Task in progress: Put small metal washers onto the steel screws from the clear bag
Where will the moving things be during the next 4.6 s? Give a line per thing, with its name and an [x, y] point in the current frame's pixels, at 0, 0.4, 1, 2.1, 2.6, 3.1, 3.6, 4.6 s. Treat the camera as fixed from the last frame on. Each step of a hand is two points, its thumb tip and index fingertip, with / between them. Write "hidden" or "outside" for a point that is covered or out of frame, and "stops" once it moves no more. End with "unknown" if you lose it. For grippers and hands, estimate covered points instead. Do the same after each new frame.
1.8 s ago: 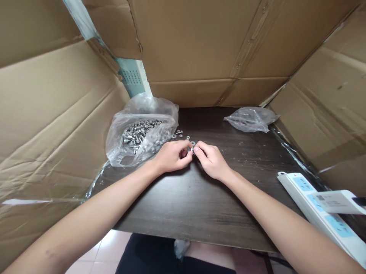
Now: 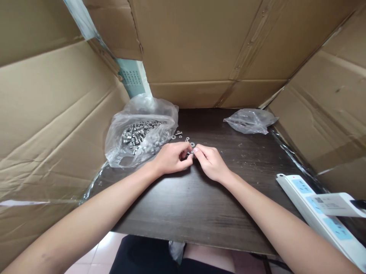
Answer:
left hand: [190, 157]/[189, 156] [190, 156]/[189, 156] [190, 154]/[189, 154] [190, 153]/[188, 155] [191, 149]/[185, 156] [190, 149]/[188, 154] [193, 154]/[191, 153] [192, 150]/[190, 152]
right hand: [194, 148]/[198, 159] [195, 151]/[196, 155] [195, 149]/[195, 154] [194, 151]/[195, 155] [191, 155]/[195, 153] [192, 151]/[194, 154] [196, 147]/[200, 158] [195, 149]/[198, 156]

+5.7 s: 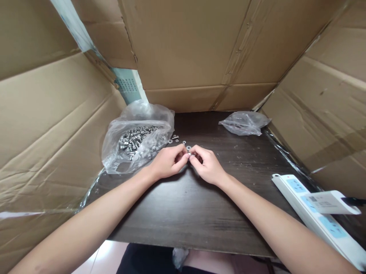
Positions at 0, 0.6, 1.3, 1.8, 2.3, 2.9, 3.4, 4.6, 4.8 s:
steel screw with washers: [190, 155] [189, 152] [189, 149] stops
left hand: [188, 157]/[186, 158] [190, 157]/[192, 150] [191, 155]/[189, 149] [190, 156]/[181, 163] [193, 165]/[178, 169] [189, 155]/[191, 147] [186, 152]/[190, 143] [184, 146]/[189, 141] [185, 147]/[185, 153]
right hand: [190, 156]/[191, 160] [191, 151]/[193, 158] [194, 148]/[194, 157] [195, 146]/[197, 154] stops

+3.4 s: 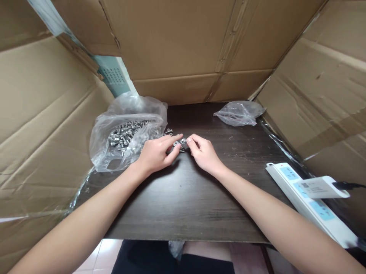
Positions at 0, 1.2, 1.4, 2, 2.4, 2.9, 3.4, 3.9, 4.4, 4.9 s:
steel screw with washers: [184, 142] [184, 140] [183, 141] [181, 147] stops
left hand: [179, 146]/[182, 136] [175, 139]/[181, 134] [177, 140]/[178, 147] [179, 146]/[173, 155] [180, 152]/[175, 158] [180, 150]/[174, 158] [180, 147]/[172, 157] [180, 149]/[173, 156] [180, 149]/[176, 155] [180, 149]/[177, 154]
right hand: [187, 139]/[189, 148] [186, 137]/[189, 147] [187, 138]/[187, 148] [182, 147]/[183, 152] [182, 149]/[185, 155] [182, 149]/[185, 155] [182, 149]/[184, 156] [182, 151]/[183, 156] [182, 151]/[182, 153] [182, 150]/[183, 151]

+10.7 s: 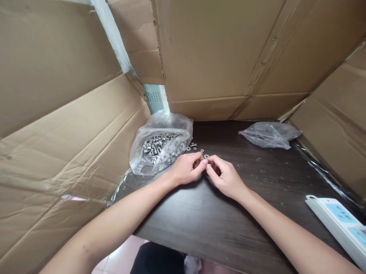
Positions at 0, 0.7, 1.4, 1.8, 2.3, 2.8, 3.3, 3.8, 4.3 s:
steel screw with washers: [206, 162] [184, 143] hidden hidden hidden hidden hidden hidden hidden
large flat metal washer: hidden [200, 158] hidden hidden [212, 166] [210, 165] [207, 172] [205, 173] [204, 172]
left hand: [207, 163]/[200, 169] [180, 141]/[177, 149] [205, 169]/[208, 162] [203, 167]/[203, 163] [204, 172]/[206, 170] [203, 166]/[201, 165] [203, 167]/[201, 166] [200, 162]/[198, 161] [200, 162]/[198, 161]
right hand: [207, 166]/[206, 167] [207, 164]/[207, 158] [211, 165]/[211, 167] [212, 164]/[206, 155] [217, 163]/[214, 162] [214, 166]/[212, 165] [214, 168]/[212, 167] [208, 175]/[206, 172] [207, 176]/[205, 173]

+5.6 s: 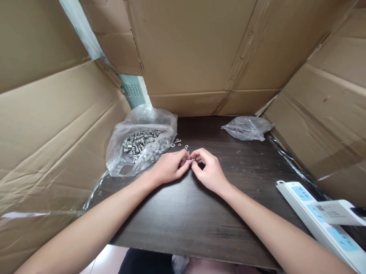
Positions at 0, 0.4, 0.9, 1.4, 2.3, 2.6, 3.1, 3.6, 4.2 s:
steel screw: [190, 160] [188, 160] [194, 170] [191, 161] [188, 154] stops
large flat metal washer: [193, 161] [188, 160] [191, 172] [188, 162] hidden hidden hidden hidden hidden
small metal ring washer: [186, 146] [186, 146] [186, 146] [186, 146] [186, 146] [186, 146] [191, 165] [192, 162] [193, 158]
left hand: [189, 162]/[188, 161] [189, 165]/[193, 156] [192, 175]/[191, 175] [192, 166]/[192, 164] [186, 153]/[182, 163] [190, 158]/[183, 164] [188, 158]/[180, 166] [189, 159]/[183, 165] [191, 163]/[186, 164]
right hand: [193, 161]/[191, 161] [193, 159]/[191, 160] [195, 151]/[185, 150] [202, 151]/[193, 150] [197, 163]/[187, 161] [200, 161]/[193, 161] [198, 165]/[189, 167] [202, 160]/[195, 160] [202, 155]/[197, 153]

